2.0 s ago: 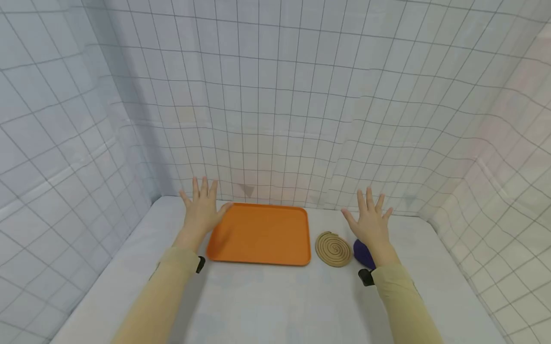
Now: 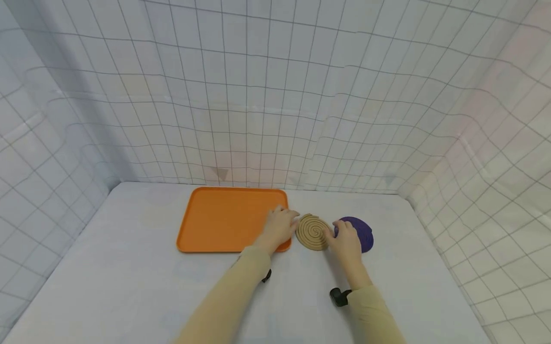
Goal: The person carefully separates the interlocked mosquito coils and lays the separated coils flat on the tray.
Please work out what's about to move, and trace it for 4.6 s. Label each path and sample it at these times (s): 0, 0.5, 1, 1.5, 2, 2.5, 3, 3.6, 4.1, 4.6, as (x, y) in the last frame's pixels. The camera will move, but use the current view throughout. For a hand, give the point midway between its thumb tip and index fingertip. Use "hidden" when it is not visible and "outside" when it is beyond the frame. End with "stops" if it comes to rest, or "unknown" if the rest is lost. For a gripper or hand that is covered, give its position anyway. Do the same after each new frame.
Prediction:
tan spiral mosquito coil: (313, 232) (314, 232) (314, 232) (305, 226) (287, 237) (278, 255) (277, 256) stops
tan spiral mosquito coil: (313, 232) (314, 232) (314, 232) (305, 226) (287, 237) (278, 255) (277, 256) stops
left hand: (291, 219) (291, 219) (290, 220) (281, 214) (262, 231) (255, 248) (255, 246) (256, 241) (250, 251) (252, 258)
right hand: (320, 228) (319, 237) (322, 235) (312, 231) (295, 242) (286, 259) (283, 246) (276, 251) stops

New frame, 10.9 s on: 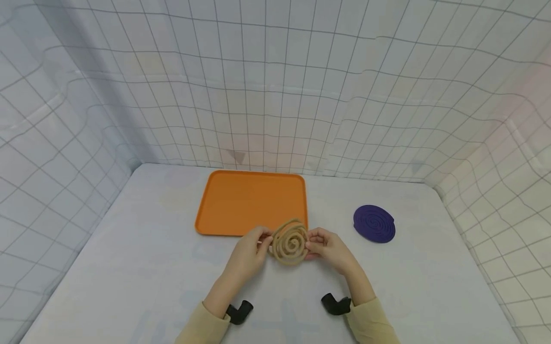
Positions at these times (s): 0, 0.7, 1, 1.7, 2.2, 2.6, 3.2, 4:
tan spiral mosquito coil: (289, 243) (286, 246) (285, 246) (272, 234) (259, 225) (240, 214) (222, 215) (221, 216)
tan spiral mosquito coil: (292, 243) (291, 245) (291, 245) (299, 238) (297, 226) (291, 215) (275, 216) (268, 217)
left hand: (264, 237) (262, 238) (261, 238) (245, 233) (230, 229) (211, 222) (190, 217) (189, 221)
right hand: (296, 242) (294, 245) (294, 244) (303, 241) (300, 232) (294, 221) (277, 219) (271, 217)

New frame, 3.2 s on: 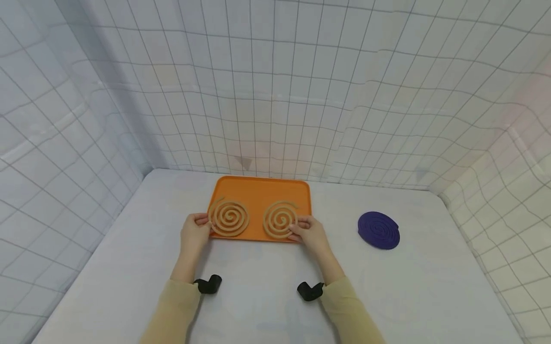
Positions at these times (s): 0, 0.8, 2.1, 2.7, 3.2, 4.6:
tan spiral mosquito coil: (281, 220) (274, 220) (268, 222) stops
left hand: (199, 219) (197, 224) (196, 226) (196, 226) (201, 214) (350, 223)
right hand: (283, 223) (276, 221) (270, 222) (282, 222) (347, 221) (389, 232)

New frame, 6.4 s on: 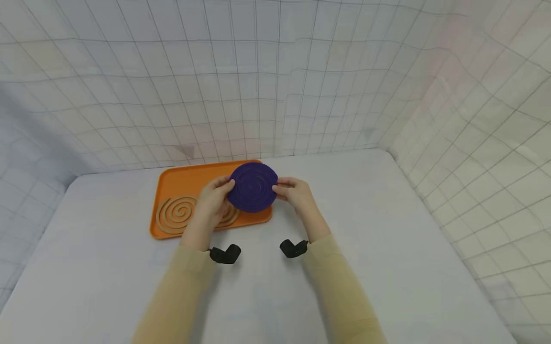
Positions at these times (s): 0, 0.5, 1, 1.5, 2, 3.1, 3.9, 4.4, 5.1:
purple mosquito coil pair: hidden (249, 189) (258, 207) (258, 215) (256, 218) stops

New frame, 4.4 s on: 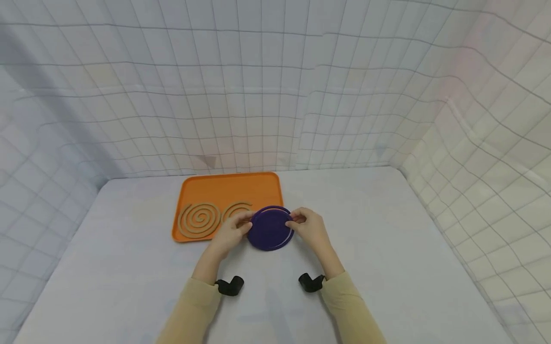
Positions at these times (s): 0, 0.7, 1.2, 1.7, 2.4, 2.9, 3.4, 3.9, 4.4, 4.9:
left hand: (246, 219) (245, 218) (244, 218) (246, 220) (248, 223) (245, 226) (241, 225) (239, 225) stops
right hand: (279, 221) (280, 223) (278, 223) (278, 225) (275, 229) (275, 229) (279, 237) (279, 242) (277, 236) (278, 236)

